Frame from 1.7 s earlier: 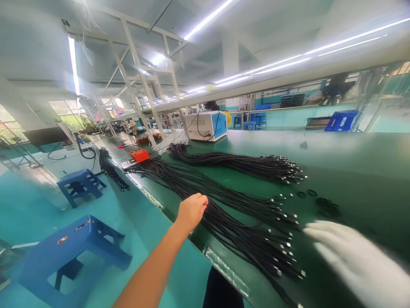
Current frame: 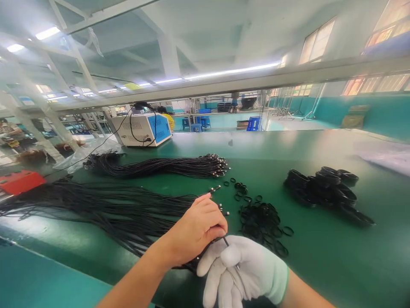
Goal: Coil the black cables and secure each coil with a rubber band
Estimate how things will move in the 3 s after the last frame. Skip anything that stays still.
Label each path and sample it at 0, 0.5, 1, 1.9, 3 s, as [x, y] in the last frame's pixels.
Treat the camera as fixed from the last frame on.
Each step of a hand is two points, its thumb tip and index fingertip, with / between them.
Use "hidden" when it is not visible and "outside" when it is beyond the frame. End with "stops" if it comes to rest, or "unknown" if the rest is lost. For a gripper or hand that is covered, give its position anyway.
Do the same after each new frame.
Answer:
black cable with metal connectors: [226, 243] [273, 211] [239, 245] [230, 253] [235, 241]
left hand: [224, 228]/[227, 241] [211, 232]/[214, 236] [221, 220]/[225, 226] [227, 235]/[223, 230] [205, 229]/[211, 237]
right hand: [224, 261]/[199, 275] [275, 183]/[267, 178] [243, 236]/[218, 238] [235, 270]/[224, 261] [239, 229]/[228, 226]

